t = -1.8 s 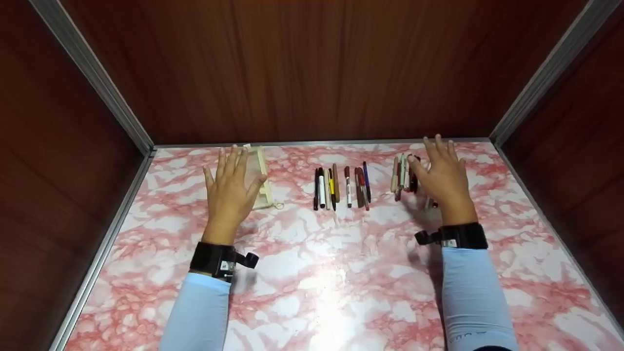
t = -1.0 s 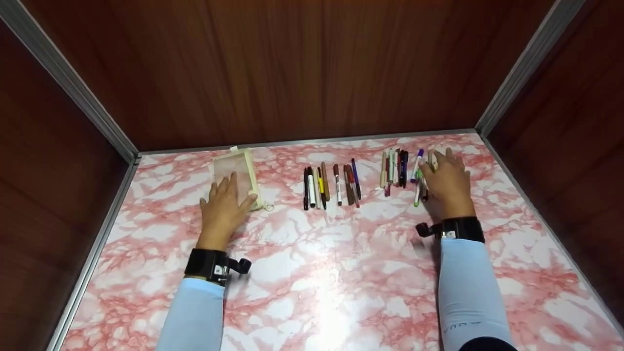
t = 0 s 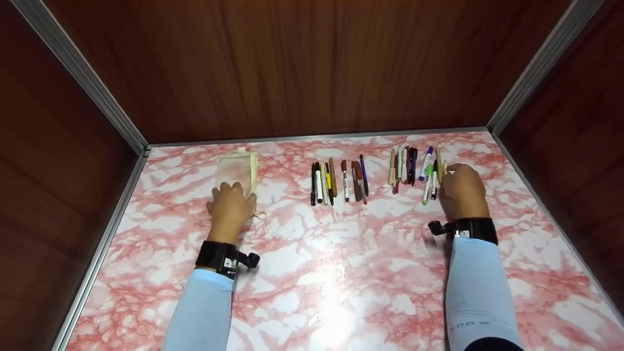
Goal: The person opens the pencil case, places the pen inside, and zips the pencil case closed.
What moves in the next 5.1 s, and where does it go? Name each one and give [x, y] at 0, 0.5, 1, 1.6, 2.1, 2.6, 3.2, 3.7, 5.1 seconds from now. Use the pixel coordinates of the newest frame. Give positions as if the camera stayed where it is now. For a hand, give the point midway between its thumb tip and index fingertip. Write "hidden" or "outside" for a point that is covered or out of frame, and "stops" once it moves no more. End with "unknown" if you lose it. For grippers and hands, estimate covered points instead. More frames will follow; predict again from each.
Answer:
translucent cream mesh pencil case: [237, 177] [245, 178] [251, 179] [251, 178] [255, 180] stops
pale yellow pen: [446, 173] [446, 175] [447, 173] [440, 170] [410, 158] [355, 149] [295, 164] [275, 174] hidden
left hand: [252, 190] [256, 185] [261, 189] [258, 187] [260, 188] stops
right hand: [452, 171] [450, 181] [452, 178] [447, 159] [415, 148] [359, 142] [299, 154] [279, 167] [409, 135]

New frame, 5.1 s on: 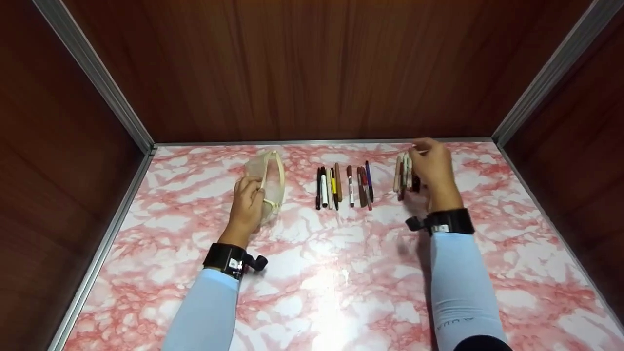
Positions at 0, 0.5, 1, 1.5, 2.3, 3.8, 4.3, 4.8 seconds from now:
tan beige pen: [445, 173] [445, 173] [445, 173] [446, 170] [455, 174] [450, 158] [425, 148] [379, 143]
right hand: [416, 143] [442, 158] [450, 171] [446, 174] [454, 182] [450, 156] [426, 146] [382, 143]

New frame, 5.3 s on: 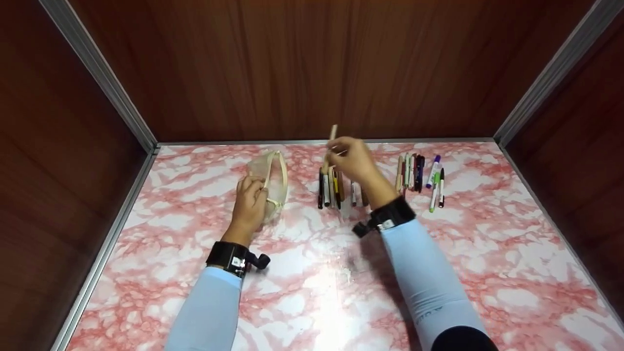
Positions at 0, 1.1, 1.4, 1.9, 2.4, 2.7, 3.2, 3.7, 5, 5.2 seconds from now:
tan beige pen: [330, 148] [276, 178] hidden hidden hidden hidden hidden hidden hidden hidden
right hand: [332, 149] [283, 179] [290, 178] [336, 157] [388, 150] [400, 151] [431, 151] [448, 167] [447, 176] [446, 177]

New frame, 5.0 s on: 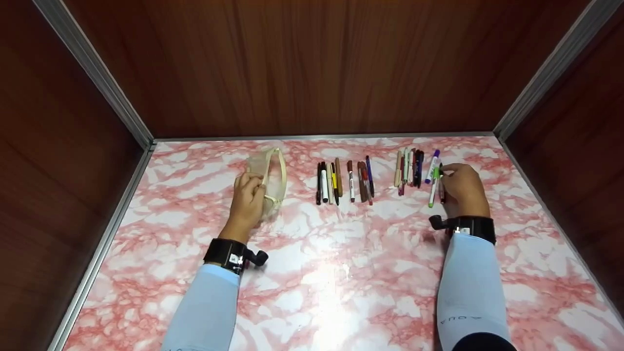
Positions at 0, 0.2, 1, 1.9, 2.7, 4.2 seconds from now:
white marker with black cap: [442, 183] [443, 183] [446, 183] [438, 169] [380, 158] [283, 169]
right hand: [446, 170] [445, 172] [449, 174] [445, 156] [391, 140] [293, 158]

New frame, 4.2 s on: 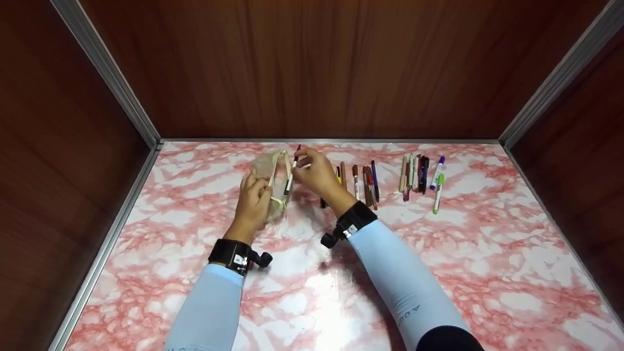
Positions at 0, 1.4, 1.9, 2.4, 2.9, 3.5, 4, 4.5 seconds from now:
right hand: [299, 160] [338, 160] [398, 150] [431, 161] [443, 182] [443, 182] [440, 184] [447, 176]

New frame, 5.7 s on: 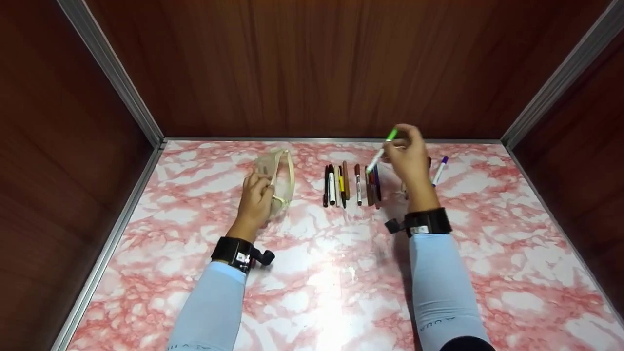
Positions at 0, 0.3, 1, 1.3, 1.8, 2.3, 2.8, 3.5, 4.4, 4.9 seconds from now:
white marker with green cap: [381, 151] [346, 149] [297, 174] [289, 182] hidden hidden hidden hidden hidden hidden
right hand: [395, 134] [359, 133] [308, 157] [300, 166] [300, 174] [349, 160] [390, 155] [440, 159] [441, 172] [446, 179]

